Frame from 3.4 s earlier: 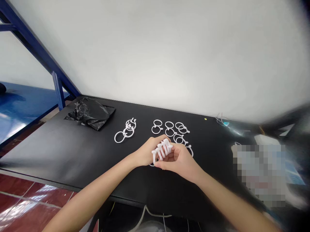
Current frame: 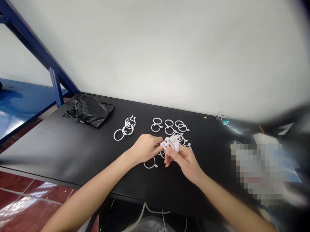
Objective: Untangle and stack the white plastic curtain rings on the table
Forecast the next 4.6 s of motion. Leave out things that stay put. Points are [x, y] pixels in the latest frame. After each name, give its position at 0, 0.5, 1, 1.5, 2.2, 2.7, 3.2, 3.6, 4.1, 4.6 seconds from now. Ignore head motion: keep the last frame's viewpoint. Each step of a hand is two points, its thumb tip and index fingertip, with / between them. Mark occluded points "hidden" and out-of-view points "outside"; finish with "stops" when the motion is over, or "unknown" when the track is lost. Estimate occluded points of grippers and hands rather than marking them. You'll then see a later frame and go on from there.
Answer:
bunch of white curtain rings: [170, 144] [177, 149] [169, 146] [124, 123] [117, 128] stops
bunch of white curtain rings: [169, 126] [169, 126] [169, 126] [169, 126] [169, 126] [171, 126] [167, 126] [168, 133] [166, 137] [169, 142]
left hand: [162, 144]/[156, 150] [166, 145]/[160, 158] [166, 147]/[172, 148] [122, 124]/[124, 127] [120, 118]/[121, 114] [156, 124]/[161, 123] [152, 128]/[158, 122] [158, 121]/[155, 117] [164, 130]/[169, 126] [156, 121]/[175, 125]
right hand: [167, 149]/[165, 158] [172, 151]/[171, 170] [170, 148]/[164, 159] [180, 138]/[175, 139] [189, 130]/[182, 127] [186, 127]/[183, 128] [174, 128]/[171, 127] [177, 133]/[172, 135] [170, 136]/[169, 134] [170, 151]/[167, 131]

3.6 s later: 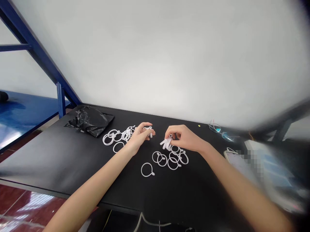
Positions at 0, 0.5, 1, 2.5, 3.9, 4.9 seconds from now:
bunch of white curtain rings: [164, 140] [161, 144] [164, 148] [161, 139] [172, 150] [167, 160]
left hand: [155, 129]/[152, 126] [160, 137]/[164, 134] [153, 129]/[169, 133] [150, 129]/[170, 142] [174, 169]/[174, 163] [162, 157]/[171, 140]
right hand: [172, 140]/[167, 142] [166, 143]/[165, 142] [166, 158]/[163, 139] [174, 143]/[171, 138] [168, 144]/[165, 143] [161, 148]/[159, 147]

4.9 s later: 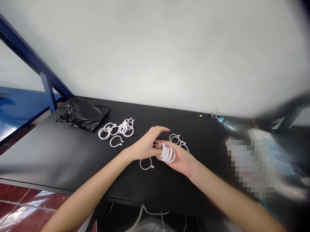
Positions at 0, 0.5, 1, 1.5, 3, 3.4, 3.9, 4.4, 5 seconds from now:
bunch of white curtain rings: [166, 153] [157, 147] [155, 143] [155, 142] [155, 144] [155, 142] [157, 141] [156, 144] [157, 141]
left hand: [161, 150]/[171, 132] [165, 142]/[171, 135] [163, 139]/[169, 134] [157, 141]/[164, 138] [160, 145]/[166, 135] [158, 145]/[166, 139] [154, 142]/[166, 139] [157, 145]/[160, 142] [155, 139]/[160, 137]
right hand: [160, 140]/[158, 140] [163, 137]/[157, 144] [152, 155]/[157, 138] [150, 156]/[155, 148] [147, 157]/[149, 148] [150, 148]/[151, 155] [156, 145]/[156, 156] [152, 153]/[152, 156] [150, 144]/[154, 155]

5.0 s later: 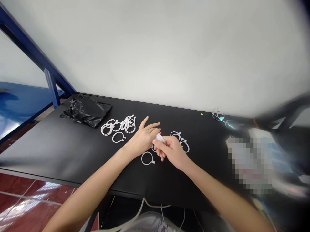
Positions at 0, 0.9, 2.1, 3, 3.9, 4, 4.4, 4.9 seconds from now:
bunch of white curtain rings: [159, 138] [164, 134] [170, 129] [164, 137] [159, 129] [155, 124] [128, 119] [125, 126]
left hand: [156, 136]/[161, 134] [164, 134]/[167, 140] [159, 126]/[160, 131] [169, 147]/[163, 138] [165, 133]/[162, 130] [157, 124]/[156, 126] [128, 125]/[123, 125] [127, 130]/[124, 127]
right hand: [153, 140]/[156, 151] [165, 129]/[167, 139] [165, 136]/[162, 139] [158, 145]/[152, 141] [156, 143]/[152, 139] [159, 142]/[154, 133] [178, 134]/[177, 129] [189, 131]/[186, 130]

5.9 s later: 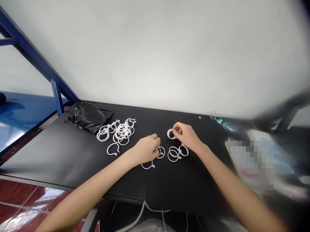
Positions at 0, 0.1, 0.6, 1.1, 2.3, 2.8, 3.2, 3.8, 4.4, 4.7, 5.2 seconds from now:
bunch of white curtain rings: [170, 142] [172, 140] [175, 154] [174, 147] [156, 150] [151, 142] [152, 145] [161, 139] [160, 147] [161, 146] [160, 148]
left hand: [156, 148]/[158, 148] [155, 145]/[158, 147] [143, 158]/[148, 161] [166, 143]/[163, 150] [168, 146]/[171, 140] [163, 133]/[174, 129] [164, 136]/[175, 135] [164, 145]/[171, 137] [162, 153]/[162, 150] [160, 149]/[162, 146] [167, 153]/[165, 155]
right hand: [175, 131]/[174, 132] [177, 129]/[177, 131] [191, 146]/[187, 146] [176, 141]/[176, 135] [166, 141]/[164, 142] [163, 159]/[165, 137] [152, 160]/[157, 148] [158, 151]/[161, 149] [155, 155]/[156, 159] [153, 153]/[158, 157] [159, 155]/[156, 172]

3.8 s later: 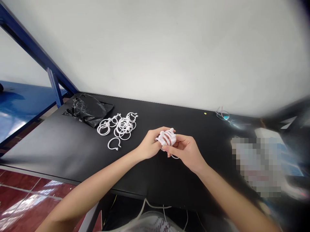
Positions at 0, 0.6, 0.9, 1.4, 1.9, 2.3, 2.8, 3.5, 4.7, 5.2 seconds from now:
bunch of white curtain rings: [167, 138] [165, 146] [166, 144] [166, 147] [165, 149] [163, 154] [165, 150] [169, 146] [169, 141] [165, 144]
left hand: [168, 142]/[175, 134] [165, 150]/[165, 146] [163, 145]/[165, 142] [171, 150]/[168, 153] [166, 148]/[174, 137] [166, 153]/[168, 149] [169, 153]/[171, 147] [167, 145]/[158, 151] [161, 139]/[155, 147] [161, 139]/[157, 144]
right hand: [162, 149]/[165, 146] [159, 153]/[159, 157] [156, 150]/[161, 154] [163, 153]/[159, 171] [169, 146]/[159, 161] [168, 151]/[158, 166] [163, 155]/[161, 164] [169, 150]/[162, 161] [166, 144]/[164, 154] [162, 145]/[161, 156]

